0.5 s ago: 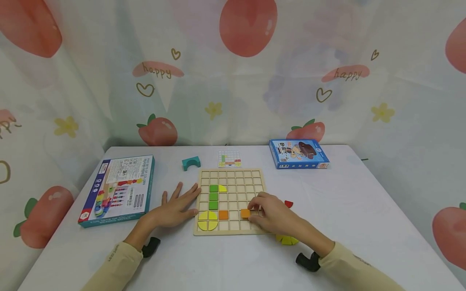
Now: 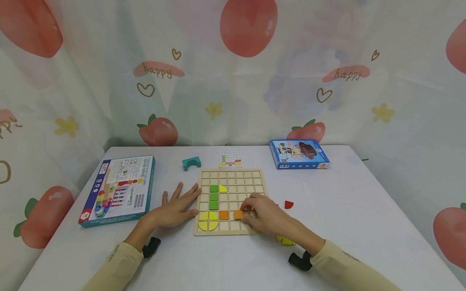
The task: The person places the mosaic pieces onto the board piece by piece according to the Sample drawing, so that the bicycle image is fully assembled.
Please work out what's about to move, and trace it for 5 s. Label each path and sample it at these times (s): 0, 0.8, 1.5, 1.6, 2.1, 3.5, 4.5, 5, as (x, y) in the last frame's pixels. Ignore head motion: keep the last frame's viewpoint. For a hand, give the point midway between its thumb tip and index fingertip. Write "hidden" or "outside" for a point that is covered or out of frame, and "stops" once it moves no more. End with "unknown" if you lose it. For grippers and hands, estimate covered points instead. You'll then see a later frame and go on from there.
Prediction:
right hand: (249, 215) (245, 216) (245, 217) (245, 217) (252, 213) (293, 228) (300, 223) (299, 225)

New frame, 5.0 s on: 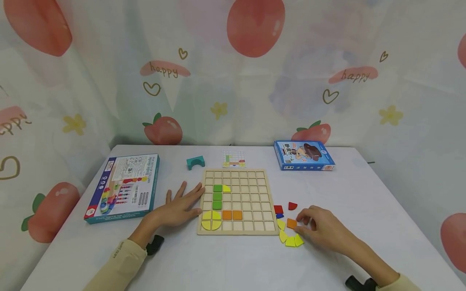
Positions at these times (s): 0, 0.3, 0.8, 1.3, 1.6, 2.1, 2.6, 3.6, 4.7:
orange square tile: (292, 224) (291, 223) (291, 223) (292, 222) (293, 222) (282, 220) (270, 218) (249, 214) (247, 216)
right hand: (302, 227) (302, 227) (302, 226) (302, 226) (302, 226) (292, 223) (280, 219) (260, 216) (259, 217)

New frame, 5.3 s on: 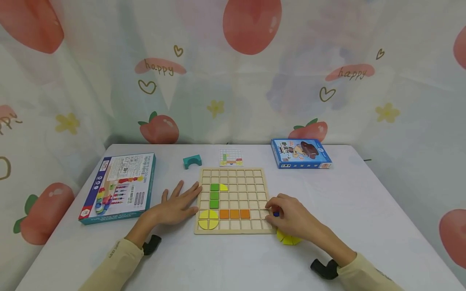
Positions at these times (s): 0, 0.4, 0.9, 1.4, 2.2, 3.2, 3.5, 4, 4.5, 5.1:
blue semicircle tile: (277, 214) (277, 214) (277, 214) (277, 215) (283, 215) (285, 218) (284, 219) stops
right hand: (273, 214) (284, 216) (284, 215) (283, 216) (288, 218) (292, 219) (291, 221) (295, 220) (296, 223) (296, 223)

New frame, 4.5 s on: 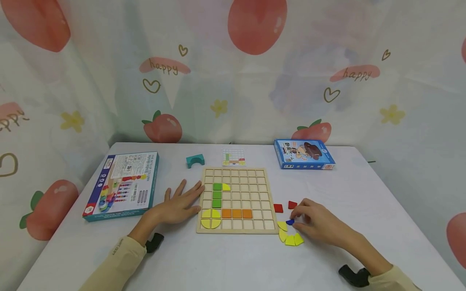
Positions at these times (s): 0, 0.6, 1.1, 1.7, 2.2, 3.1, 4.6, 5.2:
blue semicircle tile: (290, 222) (290, 222) (291, 221) (283, 218) (266, 219) (241, 222) (236, 221) (237, 221)
right hand: (299, 224) (298, 224) (299, 223) (291, 220) (275, 221) (249, 225) (246, 221) (255, 217)

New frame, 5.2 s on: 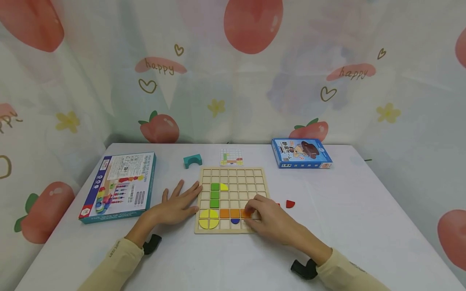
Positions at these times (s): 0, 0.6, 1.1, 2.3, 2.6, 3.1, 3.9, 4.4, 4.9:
right hand: (253, 217) (272, 213) (285, 217) (285, 224) (286, 225) (285, 225) (293, 227) stops

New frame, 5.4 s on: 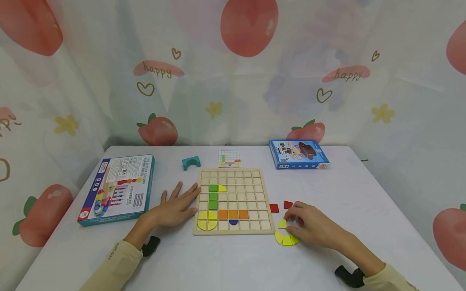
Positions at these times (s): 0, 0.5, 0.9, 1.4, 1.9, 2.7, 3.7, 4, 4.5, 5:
yellow quarter-circle tile: (282, 224) (280, 222) (268, 218) (256, 215) stops
right hand: (292, 227) (290, 224) (280, 219) (267, 216) (265, 216) (275, 216) (285, 242) (285, 243) (285, 247) (286, 246)

